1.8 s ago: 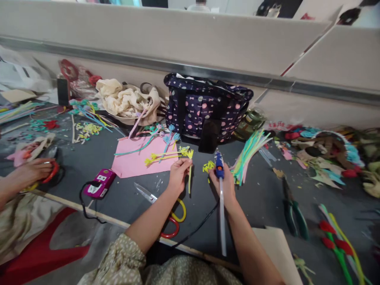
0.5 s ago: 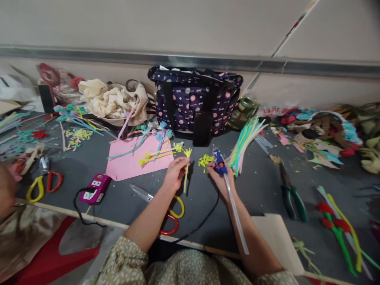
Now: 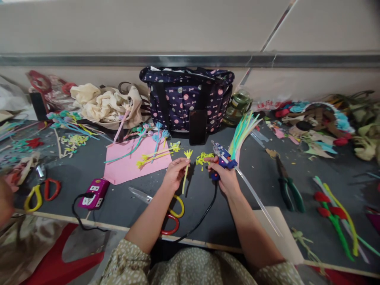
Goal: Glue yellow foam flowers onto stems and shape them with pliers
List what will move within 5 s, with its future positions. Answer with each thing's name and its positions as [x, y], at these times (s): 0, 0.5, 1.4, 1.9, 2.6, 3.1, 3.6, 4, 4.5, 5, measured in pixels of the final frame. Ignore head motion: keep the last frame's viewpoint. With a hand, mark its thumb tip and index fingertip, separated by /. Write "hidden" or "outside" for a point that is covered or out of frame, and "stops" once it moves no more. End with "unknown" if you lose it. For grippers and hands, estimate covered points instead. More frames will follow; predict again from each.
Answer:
blue hot glue gun: [224, 158] [224, 158] [226, 158] [225, 159] [219, 162] [209, 165] [216, 163] [218, 164] [215, 166] [213, 167]
yellow foam flower on stem: [187, 167] [187, 166] [189, 170] [191, 171] [191, 171] [192, 174] [192, 174] [190, 177] stops
left hand: [190, 161]/[188, 162] [191, 161]/[189, 162] [193, 163]/[191, 165] [194, 164]/[193, 166] [196, 165]/[193, 168] [197, 167]/[195, 168] [197, 168]/[195, 169] [197, 173]/[195, 173] stops
right hand: [210, 163]/[214, 162] [212, 164]/[215, 161] [211, 162]/[214, 162] [210, 162]/[212, 161] [205, 165]/[208, 162] [201, 170]/[202, 166] [205, 166]/[207, 166] [208, 165]/[210, 165] [206, 168]/[209, 167] [205, 170]/[209, 169]

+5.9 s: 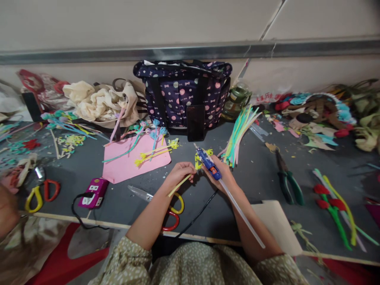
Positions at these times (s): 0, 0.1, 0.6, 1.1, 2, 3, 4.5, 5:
blue hot glue gun: [209, 164] [209, 165] [208, 166] [225, 158] [220, 167] [209, 167] [205, 170] [204, 172]
yellow foam flower on stem: [189, 176] [189, 176] [189, 176] [191, 170] [194, 160] [186, 163] stops
left hand: [196, 172]/[194, 174] [196, 172]/[194, 174] [196, 172]/[194, 174] [196, 164]/[194, 166] [194, 163]/[195, 165] [187, 157]/[187, 160] stops
right hand: [206, 170]/[207, 168] [206, 171]/[207, 168] [206, 172]/[207, 169] [211, 159]/[214, 159] [206, 165]/[207, 164] [198, 171]/[199, 169] [194, 176]/[196, 173] [194, 176]/[197, 175]

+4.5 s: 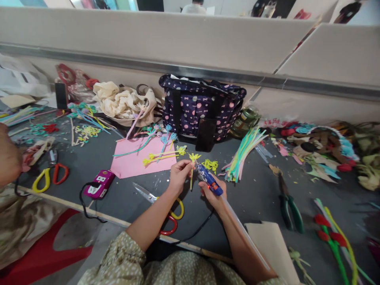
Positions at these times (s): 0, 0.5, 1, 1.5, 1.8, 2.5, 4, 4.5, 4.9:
blue hot glue gun: [210, 180] [209, 181] [208, 180] [207, 179] [229, 166] [206, 169] [229, 167] stops
yellow foam flower on stem: [192, 169] [192, 168] [192, 167] [190, 165] [189, 166] [188, 166] [193, 178] stops
left hand: [194, 163]/[194, 166] [194, 163]/[193, 166] [193, 163]/[193, 166] [191, 161]/[191, 163] [191, 161]/[191, 162] [191, 160]/[190, 163] [202, 173]/[200, 175] [202, 173]/[200, 176] [201, 170]/[199, 173]
right hand: [199, 183]/[201, 181] [199, 183]/[201, 183] [198, 182]/[200, 181] [199, 181]/[202, 180] [219, 168]/[221, 170] [208, 177]/[209, 171] [216, 169]/[218, 167] stops

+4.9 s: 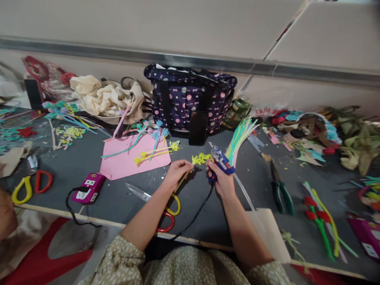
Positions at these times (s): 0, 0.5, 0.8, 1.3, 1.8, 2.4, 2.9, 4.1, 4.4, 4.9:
blue hot glue gun: [221, 161] [218, 162] [208, 160] [208, 159] [207, 160] [214, 158] [212, 161] [216, 162] [214, 163] [212, 164]
yellow foam flower on stem: [187, 173] [183, 166] [181, 164] [184, 166] [184, 166] [185, 165] [189, 168] [194, 168] stops
left hand: [195, 165]/[193, 168] [188, 159]/[186, 161] [185, 157]/[184, 159] [188, 159]/[187, 161] [188, 159]/[187, 161] [188, 159]/[187, 161] [192, 164]/[190, 165] [195, 174]/[195, 175] stops
right hand: [209, 162]/[210, 160] [208, 164]/[210, 164] [203, 164]/[205, 163] [204, 163]/[206, 162] [203, 164]/[205, 162] [203, 164]/[205, 163] [200, 165]/[203, 163] [206, 166]/[207, 165] stops

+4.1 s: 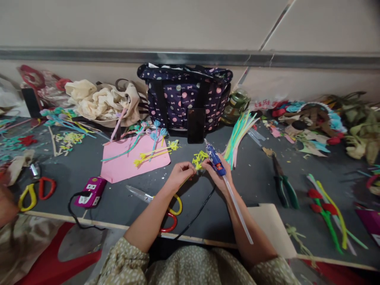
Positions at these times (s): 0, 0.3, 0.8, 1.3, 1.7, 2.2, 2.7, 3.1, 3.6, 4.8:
blue hot glue gun: [215, 160] [213, 161] [211, 162] [210, 162] [217, 164] [223, 165] [206, 172] stops
yellow foam flower on stem: [194, 167] [194, 168] [195, 168] [195, 168] [195, 166] [189, 163] stops
left hand: [195, 173]/[195, 174] [195, 174]/[196, 174] [195, 173]/[196, 174] [195, 173]/[196, 174] [196, 169]/[196, 170] [192, 163]/[190, 164] [185, 158]/[184, 158] [185, 158]/[185, 158] [185, 158]/[186, 160] [186, 159]/[187, 161]
right hand: [205, 164]/[207, 163] [204, 164]/[206, 163] [203, 165]/[206, 164] [202, 167]/[205, 165] [205, 164]/[208, 161] [208, 163]/[212, 163] [196, 177]/[197, 175] [193, 178]/[194, 176] [194, 178]/[195, 177] [195, 177]/[197, 179]

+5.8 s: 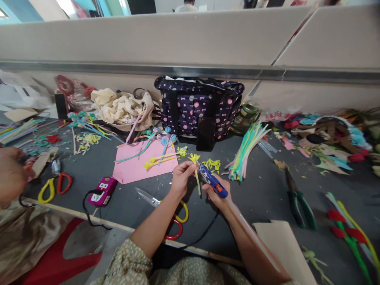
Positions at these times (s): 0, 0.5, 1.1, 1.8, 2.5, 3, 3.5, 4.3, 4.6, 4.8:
blue hot glue gun: [213, 181] [213, 181] [212, 181] [209, 180] [212, 170] [205, 172] [211, 169] [227, 166] [232, 165] [232, 166]
yellow foam flower on stem: [196, 169] [195, 169] [195, 169] [194, 168] [187, 167] [188, 169] [186, 168] [193, 173] [195, 177] [196, 179]
left hand: [197, 166]/[196, 168] [196, 165]/[196, 167] [196, 166]/[195, 168] [194, 163]/[192, 166] [188, 162]/[186, 162] [190, 163]/[189, 164] [189, 163]/[188, 163] [196, 167]/[196, 169] [201, 171]/[200, 174] [203, 173]/[202, 176]
right hand: [202, 186]/[205, 185] [201, 186]/[204, 183] [201, 186]/[203, 181] [201, 184]/[204, 182] [212, 176]/[211, 173] [209, 175]/[208, 174] [212, 175]/[213, 173] [215, 170]/[219, 170] [219, 170]/[222, 169] [219, 170]/[221, 169]

